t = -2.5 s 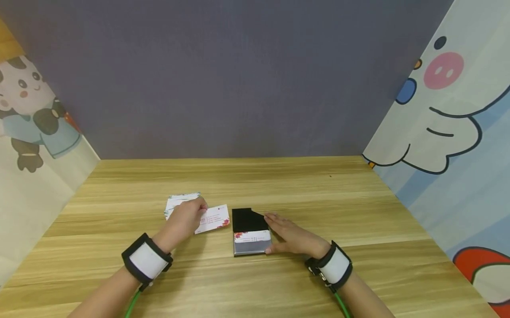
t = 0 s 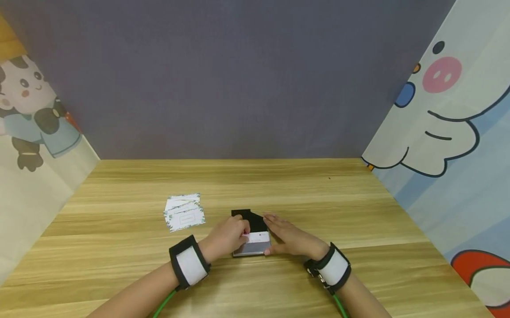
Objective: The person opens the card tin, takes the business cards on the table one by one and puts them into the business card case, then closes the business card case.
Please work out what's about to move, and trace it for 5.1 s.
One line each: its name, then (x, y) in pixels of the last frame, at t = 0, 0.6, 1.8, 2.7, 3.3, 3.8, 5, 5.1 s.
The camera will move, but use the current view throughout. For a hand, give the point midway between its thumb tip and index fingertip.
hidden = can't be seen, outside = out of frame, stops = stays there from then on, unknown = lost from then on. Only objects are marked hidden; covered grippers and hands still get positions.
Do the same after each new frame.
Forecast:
white business card with leafy border: (186, 219) (186, 219) (188, 218) (192, 217) (218, 217) (243, 222) (253, 232) (253, 232)
left hand: (249, 240) (232, 228) (184, 219) (185, 211) (214, 211) (240, 216) (250, 227) (250, 228)

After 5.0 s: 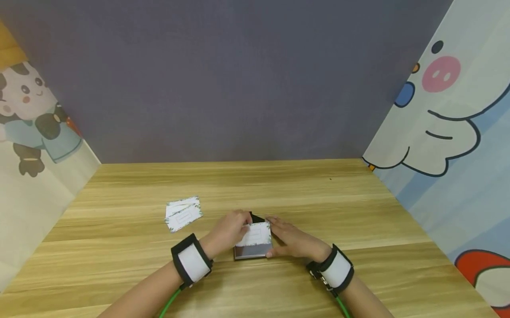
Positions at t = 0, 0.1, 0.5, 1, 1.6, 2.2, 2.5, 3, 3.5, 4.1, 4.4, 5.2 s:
white business card with leafy border: (184, 217) (184, 217) (184, 217) (184, 217) (184, 217) (184, 217) (184, 217) (189, 215) (189, 215) (194, 217) (203, 216) (243, 222)
left hand: (251, 229) (252, 230) (252, 237) (253, 241) (249, 234) (212, 217) (197, 213) (185, 217) (185, 216) (187, 208) (197, 209) (239, 215)

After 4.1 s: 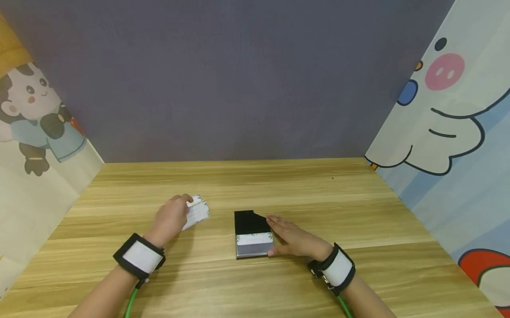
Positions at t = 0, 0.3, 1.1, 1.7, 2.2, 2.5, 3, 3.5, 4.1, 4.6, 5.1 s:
white business card with leafy border: (195, 216) (204, 214) (244, 221) (255, 230) (256, 233) (258, 235) (259, 238) stops
white business card with yellow curve: (180, 211) (180, 211) (180, 211) (180, 211) (180, 211) (180, 211) (180, 211) (180, 211) (180, 211) (180, 211) (195, 213)
left hand: (189, 207) (199, 208) (241, 214) (254, 222) (255, 227) (256, 233) (257, 239) (242, 226) (213, 215) (192, 208) (183, 209)

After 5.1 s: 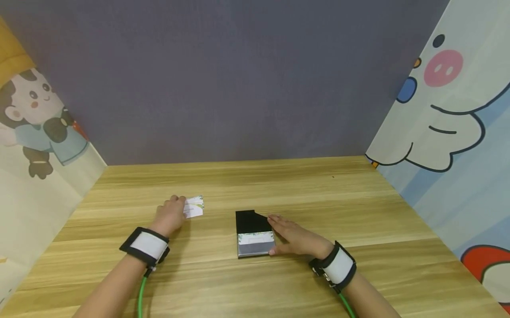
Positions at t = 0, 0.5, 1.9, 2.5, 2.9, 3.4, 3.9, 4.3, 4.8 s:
white business card with yellow curve: (192, 210) (192, 210) (233, 215) (255, 223) (255, 232) (256, 232) (257, 235) stops
left hand: (184, 209) (185, 209) (231, 209) (253, 217) (254, 222) (254, 227) (253, 232) (255, 234) (248, 227)

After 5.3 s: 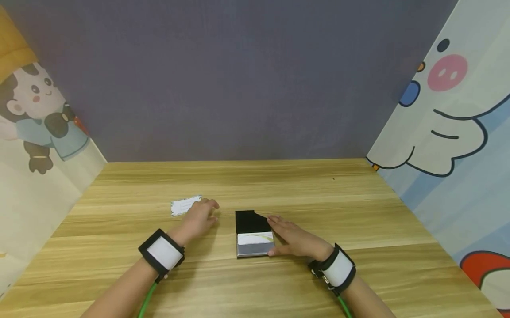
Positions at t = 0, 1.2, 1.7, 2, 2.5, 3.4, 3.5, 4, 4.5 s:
white business card with leafy border: (186, 206) (191, 204) (191, 206) (192, 206) (206, 205) (250, 220) (253, 221) (256, 230) (257, 232)
left hand: (218, 215) (183, 208) (183, 210) (183, 208) (197, 203) (243, 216) (247, 218) (251, 224) (252, 227)

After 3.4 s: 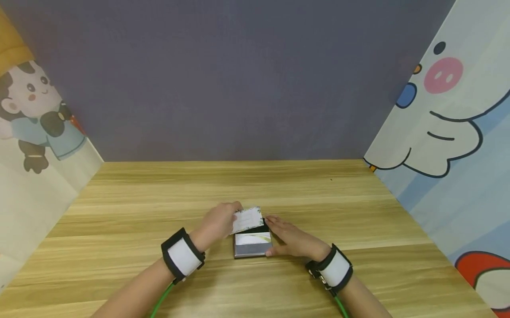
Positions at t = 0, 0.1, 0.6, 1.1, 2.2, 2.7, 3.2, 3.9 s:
white business card with leafy border: (247, 220) (251, 222) (253, 231) (254, 233) (257, 239) (252, 238) stops
left hand: (241, 217) (244, 218) (249, 224) (250, 228) (250, 243) (244, 230) (237, 221) (242, 215)

